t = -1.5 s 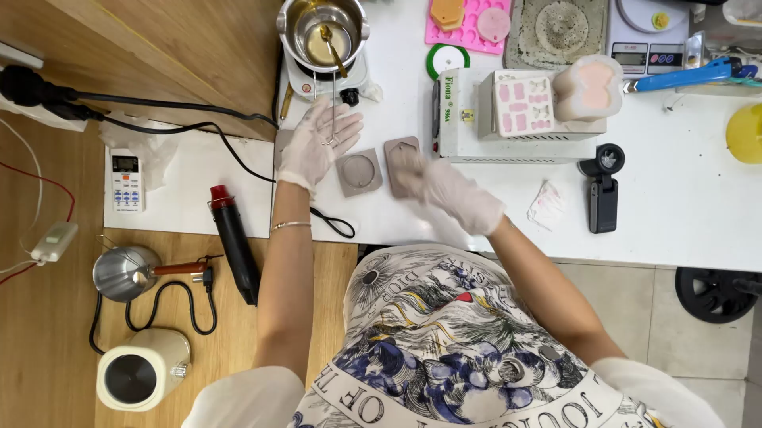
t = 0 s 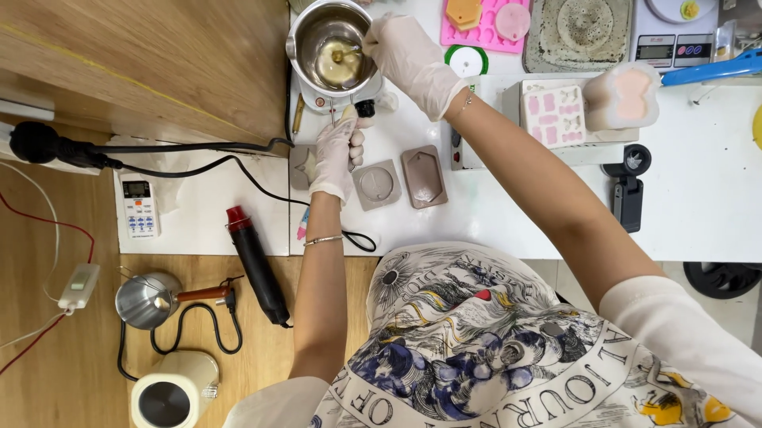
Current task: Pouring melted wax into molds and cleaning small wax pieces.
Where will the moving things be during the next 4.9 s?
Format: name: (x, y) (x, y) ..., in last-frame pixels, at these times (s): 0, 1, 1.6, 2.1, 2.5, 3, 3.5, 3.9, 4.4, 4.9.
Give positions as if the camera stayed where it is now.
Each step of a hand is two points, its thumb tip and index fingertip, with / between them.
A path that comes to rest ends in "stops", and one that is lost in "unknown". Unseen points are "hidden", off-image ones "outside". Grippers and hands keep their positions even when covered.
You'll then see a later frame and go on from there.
stainless steel melting pot: (335, 48) (339, 43) (340, 50) (362, 87) (389, 133) (404, 146) (419, 156) (416, 155) (411, 148) (379, 101)
long gold spoon: (355, 51) (354, 59) (348, 60) (385, 106) (418, 155) (446, 166) (426, 195) (437, 194) (431, 192) (415, 118)
left hand: (352, 120)/(367, 122) (355, 108)/(370, 120) (352, 114)/(366, 132) (364, 151)/(369, 174) (381, 193)/(378, 215) (388, 202)/(386, 212) (403, 212)/(398, 229) (402, 217)/(401, 226) (402, 214)/(405, 205) (383, 173)/(385, 185)
right hand: (365, 43)/(366, 39) (367, 59)/(368, 61) (355, 66)/(359, 66) (400, 110)/(406, 99) (435, 170)/(449, 168) (461, 184)/(474, 187) (443, 215)/(448, 214) (451, 218)/(458, 219) (443, 209)/(446, 208) (433, 134)/(443, 141)

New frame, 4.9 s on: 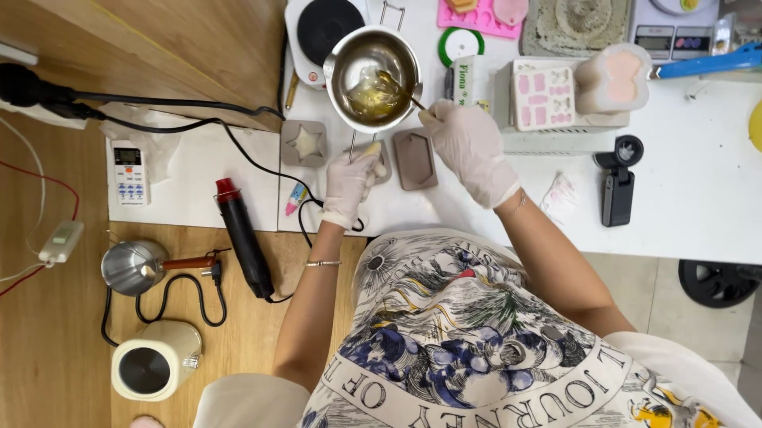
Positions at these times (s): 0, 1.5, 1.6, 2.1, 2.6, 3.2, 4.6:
stainless steel melting pot: (373, 78) (345, 26) (346, 26) (344, 27) stops
long gold spoon: (407, 96) (385, 44) (376, 61) (366, 66) (379, 58) (392, 42) (388, 55)
left hand: (375, 152)/(376, 164) (355, 101)/(359, 116) (355, 102)/(359, 118) (355, 103)/(356, 117) stops
right hand: (424, 113)/(434, 121) (392, 50)/(408, 64) (385, 61)/(404, 71) (376, 74)/(391, 82) (385, 69)/(405, 81) (404, 54)/(413, 64) (400, 68)/(414, 74)

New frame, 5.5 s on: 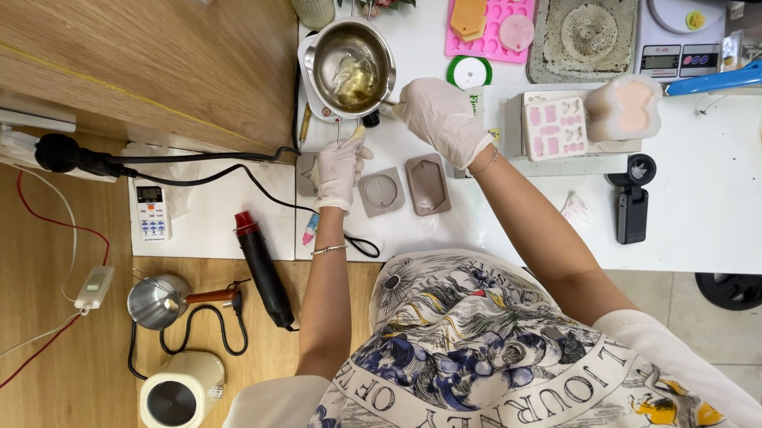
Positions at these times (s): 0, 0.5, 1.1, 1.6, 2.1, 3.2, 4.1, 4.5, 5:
stainless steel melting pot: (350, 68) (349, 68) (349, 71) (376, 122) (402, 150) (410, 158) (419, 154) (423, 157) (428, 158)
long gold spoon: (385, 102) (388, 98) (400, 93) (426, 146) (453, 174) (453, 178) (462, 174) (471, 165) (468, 177)
left hand: (361, 135)/(363, 152) (360, 137)/(364, 150) (359, 143)/(362, 156) (374, 186)/(373, 200) (395, 206)/(391, 224) (388, 213)/(375, 220) (390, 213)/(378, 215) (377, 226)/(392, 212) (378, 223)/(384, 216)
right hand: (393, 112)/(411, 118) (402, 103)/(416, 108) (422, 111)/(435, 119) (448, 167)/(455, 169) (471, 194)/(477, 196) (469, 195)/(480, 200) (475, 190)/(480, 189) (485, 181)/(489, 174) (482, 191)/(490, 196)

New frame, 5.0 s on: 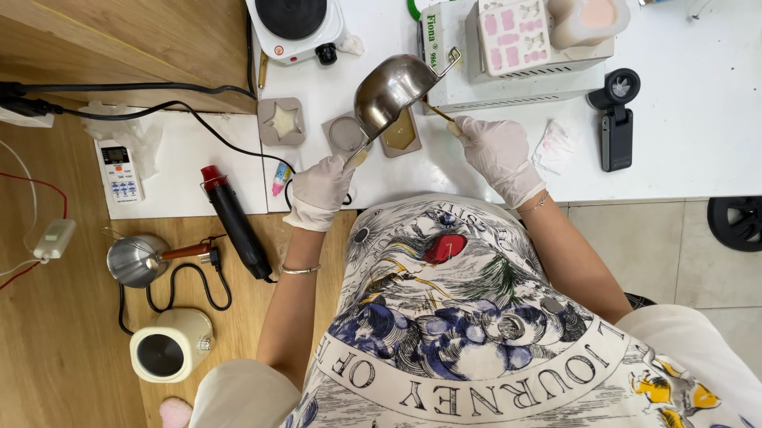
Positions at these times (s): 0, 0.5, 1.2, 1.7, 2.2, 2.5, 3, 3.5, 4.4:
stainless steel melting pot: (394, 94) (399, 94) (397, 84) (398, 79) (392, 79) (398, 84) (401, 88) (383, 81) (358, 76)
long gold spoon: (438, 112) (433, 121) (441, 96) (444, 92) (432, 109) (446, 105) (440, 117) (445, 110) (437, 121)
left hand: (346, 169)/(352, 162) (350, 164)/(340, 165) (351, 153)/(336, 159) (355, 150)/(336, 158) (348, 150)/(342, 146) (340, 156)/(331, 157) (342, 156)/(333, 157) (348, 156)/(341, 148) (350, 151)/(348, 166)
right hand: (453, 126)/(463, 131) (464, 136)/(462, 136) (463, 118)/(481, 128) (464, 106)/(476, 112) (460, 119)/(472, 121) (466, 114)/(474, 115) (470, 127)/(479, 128) (472, 128)/(481, 128) (480, 136)/(467, 127)

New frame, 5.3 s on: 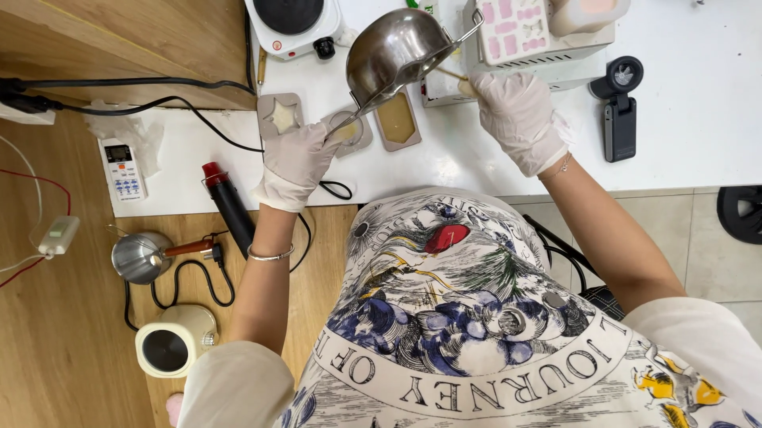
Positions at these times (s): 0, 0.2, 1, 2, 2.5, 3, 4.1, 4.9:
stainless steel melting pot: (398, 56) (399, 59) (399, 71) (398, 69) (402, 70) (395, 77) (373, 85) (365, 82)
long gold spoon: (448, 73) (442, 81) (450, 81) (441, 84) (450, 85) (443, 102) (382, 135) (371, 131)
left hand: (339, 138)/(328, 136) (341, 138)/(324, 140) (336, 146)/(323, 148) (341, 143)/(325, 146) (337, 144)/(329, 144) (337, 146)/(327, 148) (346, 156)/(334, 165) (340, 159)/(330, 165)
right hand: (469, 86)/(474, 87) (475, 89)/(478, 87) (485, 90)/(480, 87) (476, 93)/(474, 90) (480, 97)/(484, 98) (473, 116)/(484, 116) (383, 163)/(384, 177) (365, 156)/(363, 165)

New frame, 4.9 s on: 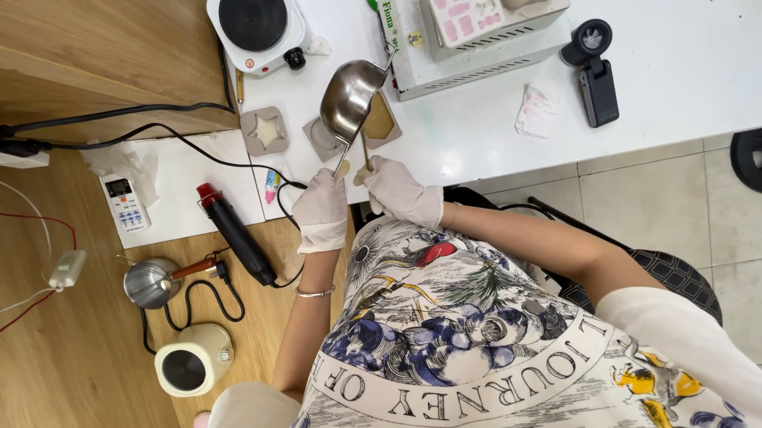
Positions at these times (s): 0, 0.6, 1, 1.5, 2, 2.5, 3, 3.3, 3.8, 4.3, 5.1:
stainless steel melting pot: (352, 100) (350, 95) (351, 96) (372, 94) (382, 97) (369, 98) (351, 88) (346, 89) (283, 71) (260, 44) (257, 19)
long gold spoon: (364, 147) (367, 137) (398, 122) (413, 105) (426, 115) (427, 115) (427, 115) (421, 121) (425, 141) (443, 152) (280, 48)
left hand: (338, 178)/(330, 185) (343, 175)/(333, 180) (337, 163)/(328, 174) (338, 165)/(329, 173) (342, 166)/(335, 170) (349, 156)/(332, 177) (336, 152)/(331, 167) (331, 155)/(330, 165) (301, 135)/(306, 158) (278, 94)/(297, 119) (288, 88)/(303, 104)
right hand: (362, 173)/(362, 181) (358, 177)/(361, 181) (411, 131)/(413, 127) (448, 111)/(449, 107) (459, 121)/(457, 117) (466, 117)/(466, 116) (468, 118)/(468, 115) (459, 126)/(460, 124) (452, 165)/(455, 159) (470, 188)/(470, 176) (281, 48)/(294, 77)

